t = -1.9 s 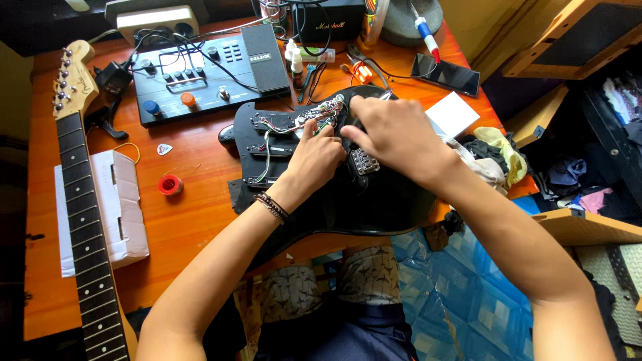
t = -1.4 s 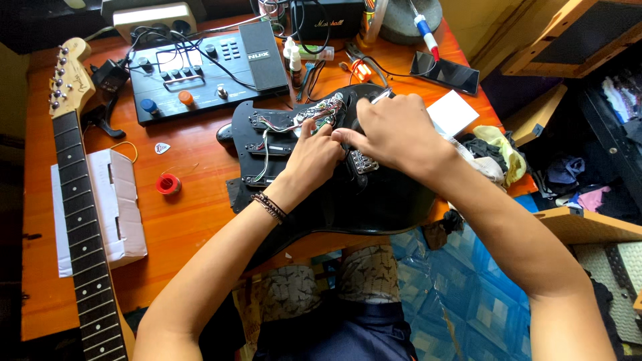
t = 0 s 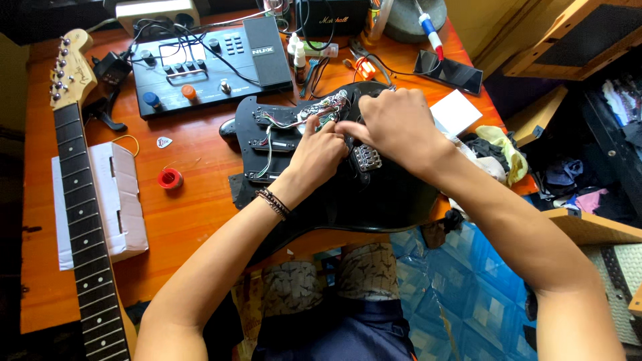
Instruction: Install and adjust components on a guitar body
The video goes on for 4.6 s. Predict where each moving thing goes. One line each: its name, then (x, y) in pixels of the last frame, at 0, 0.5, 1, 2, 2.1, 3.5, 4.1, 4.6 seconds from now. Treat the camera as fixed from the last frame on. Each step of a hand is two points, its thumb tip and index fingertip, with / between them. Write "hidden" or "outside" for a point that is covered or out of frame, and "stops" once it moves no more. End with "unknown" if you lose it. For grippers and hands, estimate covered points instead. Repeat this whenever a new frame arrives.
right hand: (341, 128)/(375, 115) (343, 140)/(357, 113) (349, 128)/(366, 116) (344, 130)/(361, 113) (352, 143)/(357, 117) (362, 129)/(380, 117) (354, 141)/(367, 117) (358, 139)/(361, 119)

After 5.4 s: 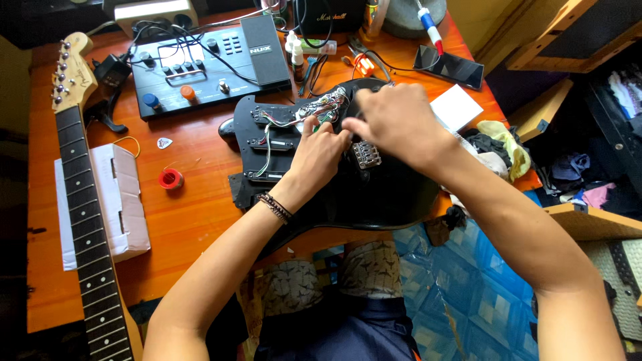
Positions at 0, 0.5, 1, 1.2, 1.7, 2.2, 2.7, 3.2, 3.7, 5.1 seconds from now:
black pickguard with white pickups: (282, 146) (282, 146) (282, 146) (282, 146) (282, 147) (282, 147) (295, 148) stops
dark-handled screwdriver: (357, 125) (355, 123) (356, 125) (357, 126) (361, 134) (403, 120) (454, 132) (422, 174) (415, 183) (496, 94)
left hand: (337, 150)/(344, 143) (337, 148)/(340, 148) (338, 148)/(344, 144) (339, 149)/(342, 144) (337, 153)/(343, 146) (327, 151)/(343, 148) (314, 138)/(315, 120) (265, 171)/(220, 142) (296, 171)/(265, 133) (247, 204)/(250, 232)
right hand: (347, 126)/(371, 107) (342, 132)/(370, 117) (352, 129)/(371, 104) (353, 137)/(358, 109) (359, 146)/(364, 124) (401, 129)/(407, 110) (457, 143)/(474, 132) (422, 187)/(438, 182) (416, 198)/(431, 197) (499, 110)/(503, 97)

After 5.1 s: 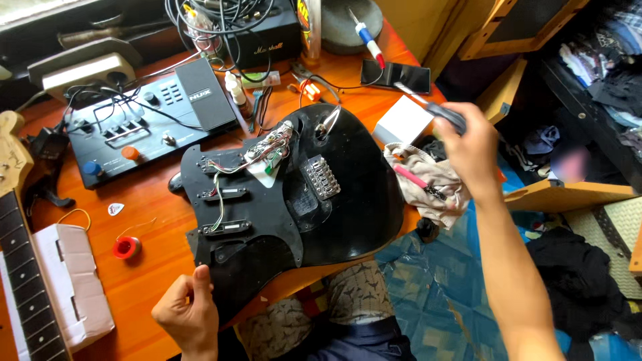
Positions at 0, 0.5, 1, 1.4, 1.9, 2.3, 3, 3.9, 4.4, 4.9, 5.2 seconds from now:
black pickguard with white pickups: (246, 193) (246, 193) (246, 193) (246, 193) (246, 193) (246, 193) (246, 193) (246, 193) (237, 196) (228, 187) (220, 175)
dark-handled screwdriver: (433, 108) (372, 104) (361, 110) (357, 107) (352, 102) (349, 102) (350, 103) (344, 107) stops
left hand: (200, 267)/(210, 294) (223, 261)/(219, 259) (226, 261)/(224, 260) (227, 262)/(225, 260) (227, 263)/(225, 262) (224, 265)/(222, 263) (224, 266)/(222, 263) (191, 261)/(181, 252) (200, 250)/(199, 248) (169, 240)/(177, 235) (152, 220)/(162, 211)
right hand: (441, 122)/(443, 108) (369, 109)/(381, 106) (359, 120)/(370, 109) (360, 112)/(370, 120) (355, 109)/(373, 113) (352, 108)/(369, 112) (349, 114)/(368, 113) (282, 113)/(268, 118) (290, 118)/(277, 129) (284, 120)/(275, 125) (290, 119)/(280, 121)

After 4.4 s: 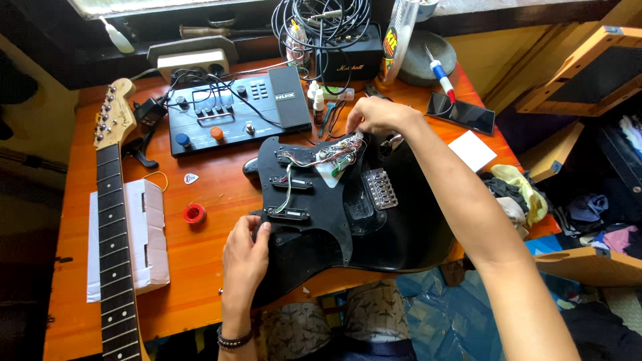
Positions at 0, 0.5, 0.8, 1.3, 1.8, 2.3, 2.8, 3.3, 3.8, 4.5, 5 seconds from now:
black pickguard with white pickups: (306, 186) (303, 175) (301, 162) (308, 142) (317, 138) (323, 154) (323, 161) (320, 168) (324, 178) (321, 183) (315, 182)
left hand: (265, 225)/(262, 225) (248, 208)/(253, 207) (246, 185)/(252, 181) (252, 159)/(255, 154) (257, 156)/(264, 152) (273, 167)/(282, 165) (267, 178)/(274, 177) (276, 197)/(286, 198) (283, 221)/(294, 219) (274, 222)/(275, 197) (274, 223)/(267, 190)
right hand: (364, 127)/(349, 135) (358, 128)/(348, 131) (364, 128)/(355, 128) (367, 130)/(360, 128) (367, 131)/(359, 130) (366, 136)/(357, 132) (360, 129)/(358, 128) (347, 125)/(348, 127) (350, 117)/(354, 102) (368, 123)/(374, 105) (361, 116)/(372, 98)

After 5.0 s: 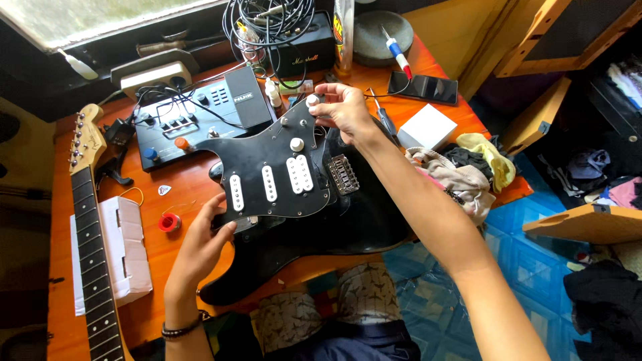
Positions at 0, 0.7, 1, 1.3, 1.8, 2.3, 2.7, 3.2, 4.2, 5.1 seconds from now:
chrome output jack plate: hidden hidden (351, 127) (353, 126) (350, 126) (350, 128) (349, 130) (346, 130) (339, 138) (341, 141)
left hand: (233, 223)/(226, 192) (245, 193)/(254, 211) (236, 193)/(249, 210) (237, 194)/(249, 212) (236, 196)/(248, 213) (237, 195)/(248, 213) (238, 195)/(249, 213) (240, 196)/(252, 213) (233, 197)/(244, 215) (233, 196)/(243, 213)
right hand: (307, 108)/(317, 88) (309, 114)/(316, 91) (332, 111)/(332, 88) (352, 124)/(362, 111) (356, 117)/(352, 112) (357, 118)/(352, 112) (360, 121)/(355, 117) (342, 134)/(345, 125) (337, 136)/(344, 133) (338, 137)/(347, 131)

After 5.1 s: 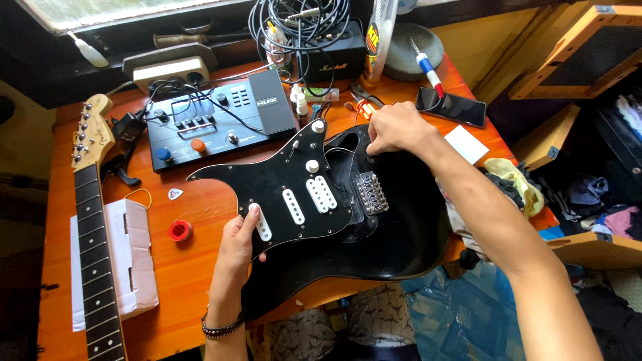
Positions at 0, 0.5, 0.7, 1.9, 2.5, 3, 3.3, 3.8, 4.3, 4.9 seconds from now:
black pickguard with white pickups: (292, 199) (292, 198) (294, 198) (294, 199) (295, 199) (301, 202) (303, 196) stops
left hand: (258, 206)/(266, 225) (259, 207)/(267, 224) (259, 207)/(267, 223) (260, 208)/(267, 225) (261, 206)/(269, 223) (268, 206)/(275, 225) (270, 200)/(276, 218) stops
right hand: (368, 151)/(376, 144) (371, 151)/(375, 147) (368, 152)/(374, 149) (372, 151)/(376, 148) (377, 147)/(383, 133) (380, 147)/(389, 127) (386, 146)/(395, 128) (386, 153)/(399, 143) (395, 158)/(396, 164) (387, 161)/(389, 166)

